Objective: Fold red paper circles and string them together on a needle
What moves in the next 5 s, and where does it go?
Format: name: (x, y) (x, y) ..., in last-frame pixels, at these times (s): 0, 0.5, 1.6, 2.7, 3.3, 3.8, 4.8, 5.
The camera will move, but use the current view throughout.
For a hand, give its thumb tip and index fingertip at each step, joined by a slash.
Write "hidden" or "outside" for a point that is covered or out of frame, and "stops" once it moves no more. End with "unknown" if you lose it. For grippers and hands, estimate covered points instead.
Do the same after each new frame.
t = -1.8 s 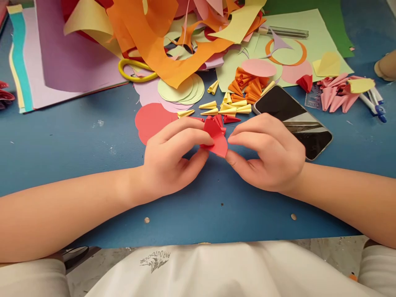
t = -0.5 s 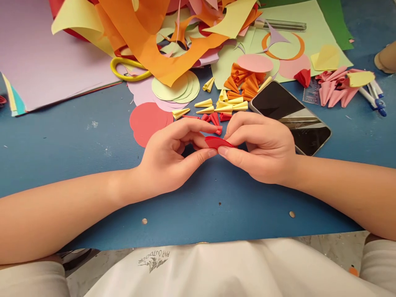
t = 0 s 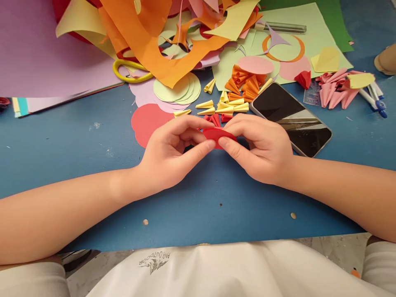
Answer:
red paper circle: (219, 135) (221, 129) (213, 134) (214, 129) (214, 132) (213, 135) (211, 133) (212, 130)
left hand: (226, 147)/(215, 135) (226, 138)/(202, 144) (224, 148)/(208, 148) (213, 148)/(212, 132) (215, 147)/(214, 136) (218, 145)/(210, 141) (220, 142)/(205, 128) (226, 144)/(209, 124)
right hand: (220, 142)/(220, 152) (210, 144)/(223, 148) (214, 139)/(219, 146) (209, 145)/(218, 140) (216, 140)/(220, 138) (218, 143)/(217, 143) (209, 149)/(221, 130) (210, 149)/(212, 127)

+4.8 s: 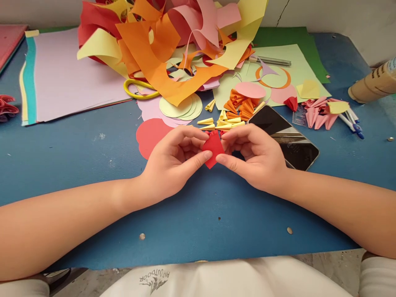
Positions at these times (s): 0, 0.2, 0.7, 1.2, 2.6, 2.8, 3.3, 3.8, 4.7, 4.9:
red paper circle: (213, 148) (214, 145) (214, 145) (215, 149) (213, 154) (212, 164) (224, 193) (218, 173) (205, 153) (203, 152)
left hand: (221, 157)/(207, 144) (226, 160)/(211, 140) (224, 158)/(209, 138) (224, 163)/(213, 149) (218, 161)/(214, 159) (220, 172)/(215, 169) (225, 195)/(225, 199) (222, 178)/(223, 165) (235, 170)/(211, 158) (236, 168)/(210, 156)
right hand: (210, 163)/(222, 146) (211, 162)/(213, 143) (215, 161)/(219, 146) (213, 157)/(217, 155) (219, 161)/(220, 168) (232, 163)/(225, 166) (249, 137)/(242, 142) (249, 141)/(241, 146) (217, 162)/(222, 150) (215, 166)/(225, 149)

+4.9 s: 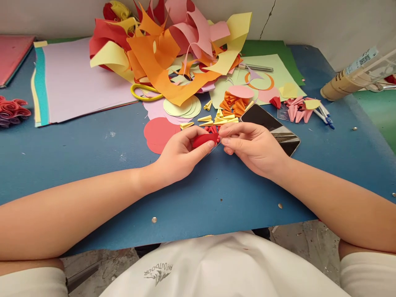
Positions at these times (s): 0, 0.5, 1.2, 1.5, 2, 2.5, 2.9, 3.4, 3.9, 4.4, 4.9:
red paper circle: (205, 140) (198, 133) (199, 133) (198, 136) (199, 138) (198, 138) (197, 135) (199, 140) (201, 143) stops
thin metal needle: (220, 136) (215, 127) (215, 128) hidden hidden hidden (213, 128) (219, 130) (224, 134) stops
smartphone: (271, 130) (271, 130) (271, 130) (271, 130) (271, 130) (271, 130) (271, 130) (269, 130) (262, 141) stops
left hand: (232, 150)/(210, 145) (224, 141)/(204, 137) (220, 137)/(205, 139) (225, 144)/(206, 142) (226, 148)/(208, 144) (219, 146)/(206, 150) (221, 144)/(202, 145) (220, 146)/(207, 147) (219, 148)/(207, 152) stops
right hand: (215, 151)/(222, 137) (200, 143)/(210, 128) (208, 146)/(212, 140) (202, 147)/(211, 143) (204, 144)/(213, 145) (199, 140)/(211, 143) (222, 148)/(230, 142) (270, 121)/(275, 119) (265, 149)/(275, 144) (261, 149)/(274, 142) (262, 153)/(282, 149)

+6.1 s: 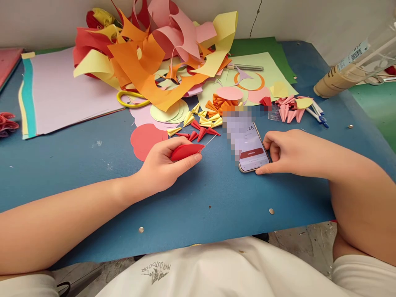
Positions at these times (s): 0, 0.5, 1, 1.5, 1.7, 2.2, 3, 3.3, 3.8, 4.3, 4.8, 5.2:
red paper circle: (186, 152) (185, 149) (173, 137) (179, 146) (180, 147) (178, 143) (179, 146) (179, 145) (179, 146) (178, 145) (177, 144) (180, 147)
thin metal needle: (210, 140) (206, 139) (189, 144) (195, 138) hidden hidden hidden hidden hidden hidden hidden hidden
smartphone: (249, 143) (237, 130) (238, 127) stops
left hand: (200, 156)/(192, 161) (203, 155)/(193, 153) (199, 143)/(183, 145) (208, 156)/(188, 152) (208, 156)/(188, 154) (199, 148)/(189, 150) (198, 149)/(188, 153) (203, 148)/(190, 152) (192, 149)/(186, 157) (194, 148)/(184, 155) (201, 149)/(190, 149) (202, 149)/(189, 158)
right hand: (256, 171)/(267, 157) (225, 155)/(244, 156) (178, 139)/(198, 153) (185, 146)/(185, 143) (189, 146)/(188, 149) (178, 146)/(187, 143) (177, 155)/(191, 145) (177, 152)/(193, 145) (177, 153)/(192, 147) (178, 149)/(194, 145) (177, 153)/(193, 146) (176, 150)/(194, 146)

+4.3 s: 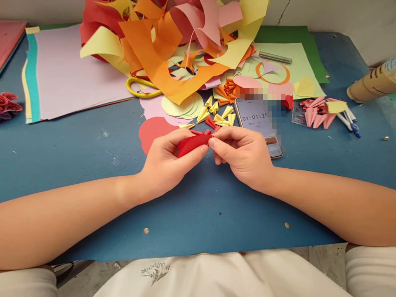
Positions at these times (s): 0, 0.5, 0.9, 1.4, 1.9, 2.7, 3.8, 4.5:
left hand: (210, 149)/(198, 156) (219, 151)/(204, 149) (220, 151)/(203, 159) (223, 152)/(202, 158) (223, 156)/(208, 151) (211, 150)/(203, 158) (209, 147)/(206, 149) (215, 152)/(204, 153)

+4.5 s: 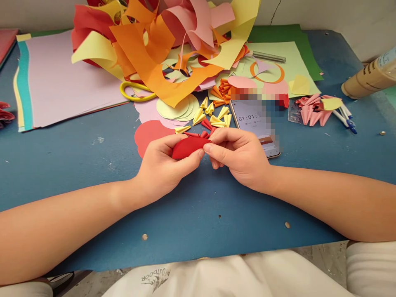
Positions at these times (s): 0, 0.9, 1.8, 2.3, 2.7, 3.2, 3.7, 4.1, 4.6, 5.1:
left hand: (212, 153)/(201, 155) (215, 156)/(200, 159) (210, 155)/(202, 150) (204, 156)/(200, 153) (212, 156)/(199, 161) (206, 154)/(201, 156) (207, 151)/(203, 155) (217, 155)/(205, 152) stops

